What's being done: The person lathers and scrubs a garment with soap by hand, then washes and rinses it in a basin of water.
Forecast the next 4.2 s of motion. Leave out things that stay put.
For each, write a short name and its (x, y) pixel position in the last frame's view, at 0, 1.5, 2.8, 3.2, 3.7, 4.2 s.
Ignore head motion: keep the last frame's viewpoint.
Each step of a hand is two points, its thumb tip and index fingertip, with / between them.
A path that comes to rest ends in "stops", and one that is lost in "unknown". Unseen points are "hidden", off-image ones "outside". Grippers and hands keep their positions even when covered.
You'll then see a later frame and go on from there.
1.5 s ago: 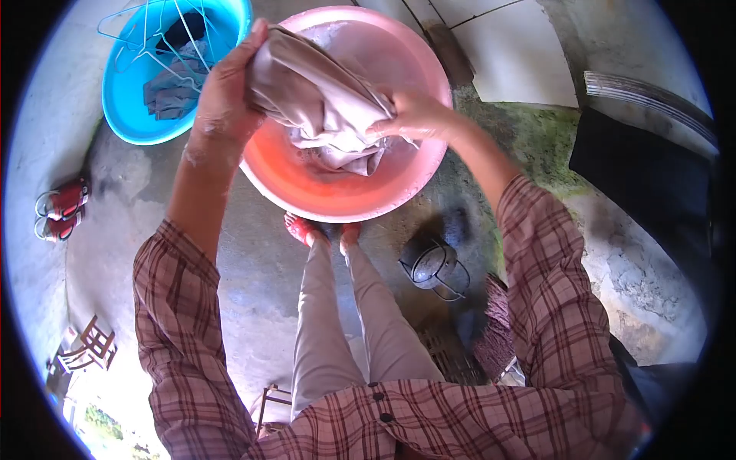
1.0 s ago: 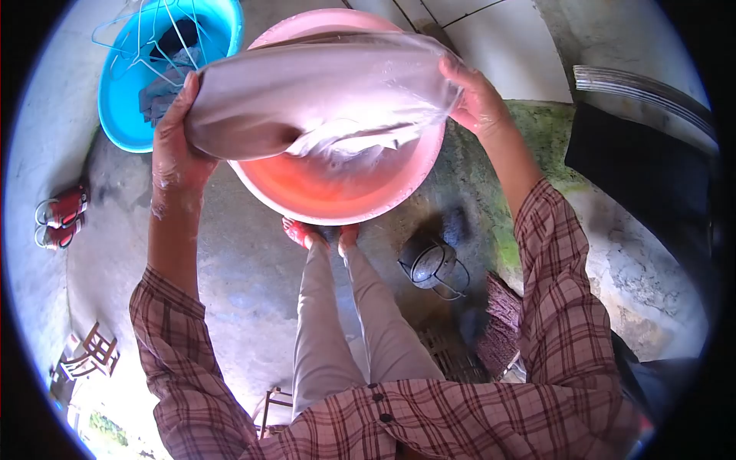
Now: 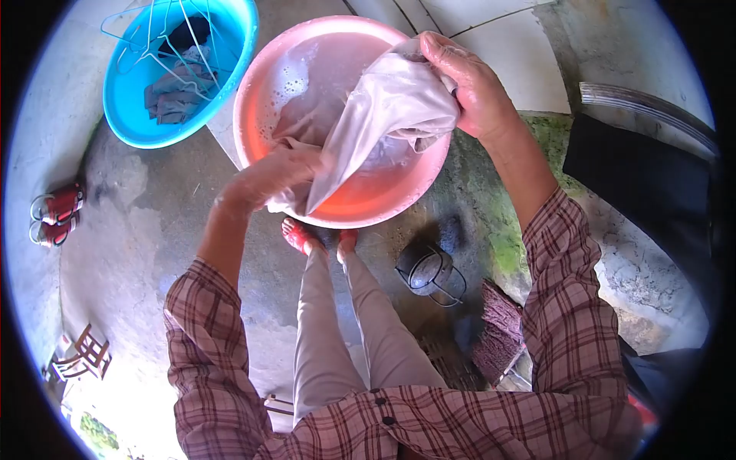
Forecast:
pale pinkish-beige garment: (374, 115) (345, 139) (352, 135) (355, 128) (353, 150) (351, 136)
left hand: (330, 163)/(331, 168) (309, 132)/(328, 122) (324, 127)/(344, 118) (317, 134)/(338, 121) (350, 127)/(364, 136) (304, 116)/(323, 116)
right hand: (428, 38)/(403, 48) (326, 116)/(328, 108) (294, 186)/(305, 179) (303, 165)/(314, 159) (353, 102)/(352, 104) (365, 103)/(367, 97)

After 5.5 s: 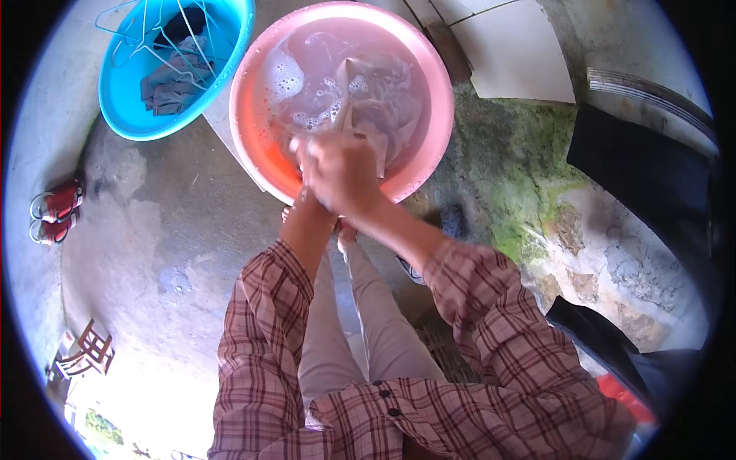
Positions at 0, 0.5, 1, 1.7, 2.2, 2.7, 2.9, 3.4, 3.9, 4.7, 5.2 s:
pale pinkish-beige garment: (362, 121) (358, 119) (354, 118) (334, 137) (323, 127) (342, 112) (335, 122) (339, 120) (342, 115) (367, 124) (368, 117)
left hand: (321, 132)/(333, 123) (323, 134)/(339, 126) (327, 127)/(341, 128) (295, 108)/(306, 100) (303, 109)/(317, 103) (316, 118)/(331, 115) (321, 125)/(330, 120) (324, 130)/(334, 126) (326, 138)/(338, 131) (335, 142)/(341, 137) (303, 113)/(323, 109)
right hand: (298, 147)/(311, 157) (299, 148)/(316, 161) (287, 149)/(312, 165) (369, 150)/(361, 129) (324, 119)/(325, 120) (308, 137)/(317, 138) (300, 160)/(305, 151) (311, 158)/(316, 154) (322, 150)/(326, 143) (389, 83)/(383, 74) (300, 144)/(317, 145)

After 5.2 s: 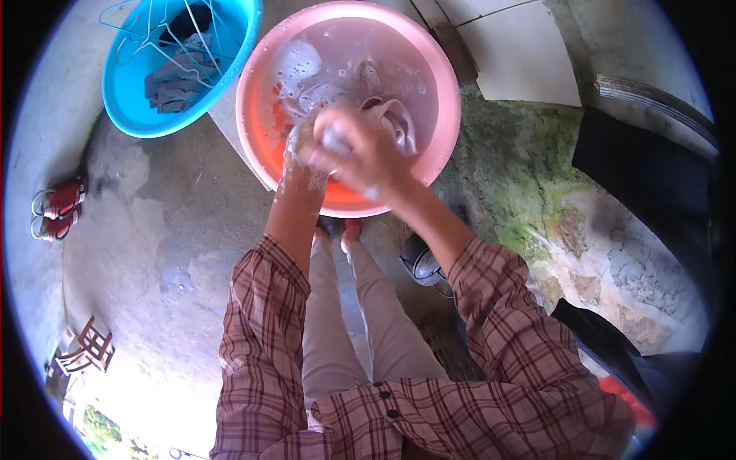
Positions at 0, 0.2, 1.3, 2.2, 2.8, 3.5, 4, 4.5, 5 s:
pale pinkish-beige garment: (377, 117) (374, 111) (370, 131) (359, 125) (363, 120) (370, 117) (358, 124) (357, 152) (360, 151)
left hand: (310, 112)/(331, 108) (325, 110)/(342, 111) (337, 121)/(357, 127) (313, 110)/(329, 111) (324, 119)/(346, 119) (329, 114)/(350, 114) (328, 99)/(317, 88) (319, 127)/(315, 123) (319, 110)/(311, 114)
right hand: (309, 143)/(326, 144) (313, 127)/(328, 132) (331, 97)/(348, 112) (390, 81)/(395, 86) (316, 122)/(331, 134) (305, 143)/(323, 159) (371, 85)/(384, 71) (372, 123)/(376, 113) (384, 102)/(386, 94)

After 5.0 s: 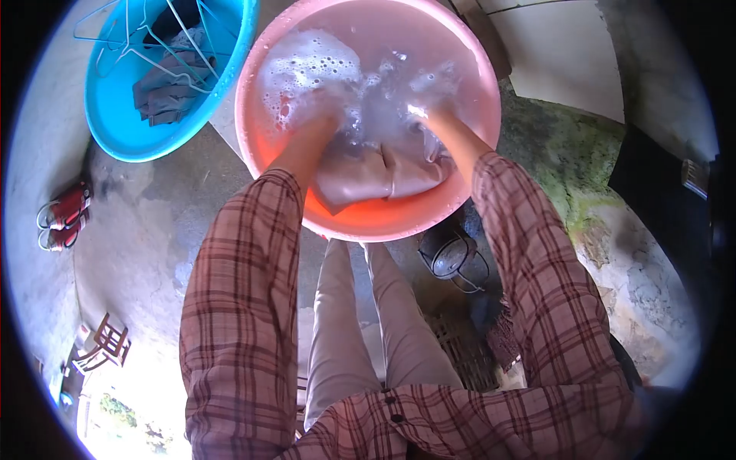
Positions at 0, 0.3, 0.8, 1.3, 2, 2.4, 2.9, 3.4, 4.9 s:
pale pinkish-beige garment: (377, 155) (380, 124) (372, 127) (363, 127) (363, 120) (370, 106) (337, 117) (313, 109) (353, 119)
left hand: (330, 112)/(321, 115) (323, 77)/(325, 74) (320, 76)/(314, 77) (332, 65)/(333, 64) (267, 82)/(256, 85) (251, 107)/(242, 108) (193, 120)/(200, 115) (193, 122)/(203, 120) (280, 154)/(280, 109)
right hand: (404, 99)/(407, 89) (438, 74)/(434, 68) (466, 108)/(453, 79) (450, 86)/(440, 78) (494, 50)/(484, 56) outside/(497, 1) (459, 44)/(461, 9) outside (472, 37)/(425, 36)

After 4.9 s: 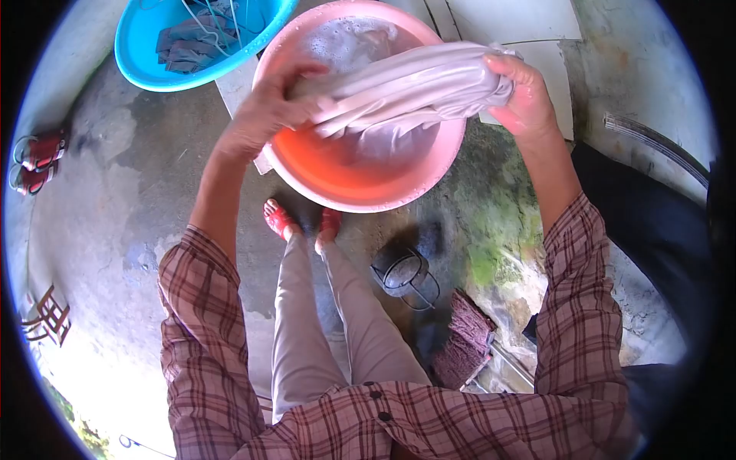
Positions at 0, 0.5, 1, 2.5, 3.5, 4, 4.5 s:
pale pinkish-beige garment: (397, 94) (394, 113) (384, 128) (379, 139) (386, 129) (384, 121) (383, 119)
left hand: (329, 105)/(326, 76) (342, 80)/(365, 86) (377, 116)/(388, 121) (355, 131)/(376, 133) (346, 113)/(352, 116) (332, 108)/(354, 108) (339, 125)/(359, 127)
right hand: (494, 57)/(460, 51) (459, 70)/(441, 73) (368, 100)/(376, 114) (348, 108)/(359, 125) (427, 77)/(423, 85) (338, 144)/(358, 152) (338, 130)/(348, 141)

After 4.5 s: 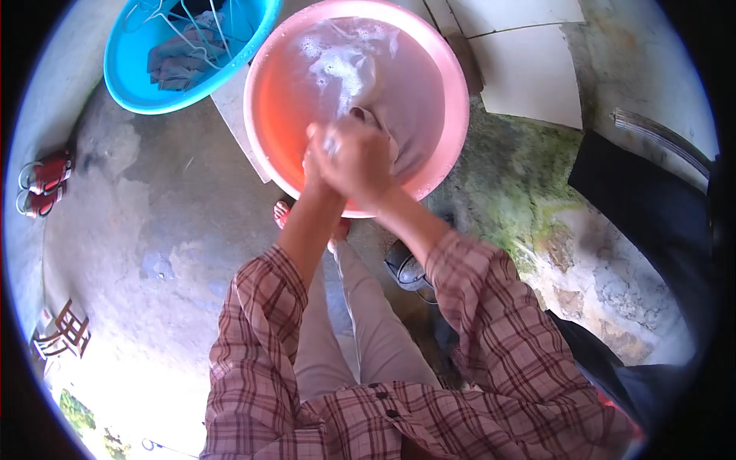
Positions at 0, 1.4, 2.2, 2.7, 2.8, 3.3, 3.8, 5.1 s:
pale pinkish-beige garment: (362, 117) (365, 126) (365, 147) (392, 114) (396, 111) (418, 109) (367, 104) (353, 129)
left hand: (322, 127)/(341, 127) (325, 88)/(329, 95) (341, 136)/(334, 127) (330, 102)/(310, 92) (324, 112)/(311, 101) (398, 110)/(400, 90) (308, 43)/(325, 49) (261, 102)/(269, 108)
right hand: (314, 133)/(327, 143) (413, 72)/(400, 82) (391, 130)/(395, 130) (455, 68)/(447, 55) (468, 70)/(457, 55) (458, 79)/(421, 45) (445, 87)/(431, 80) (434, 91)/(432, 90)

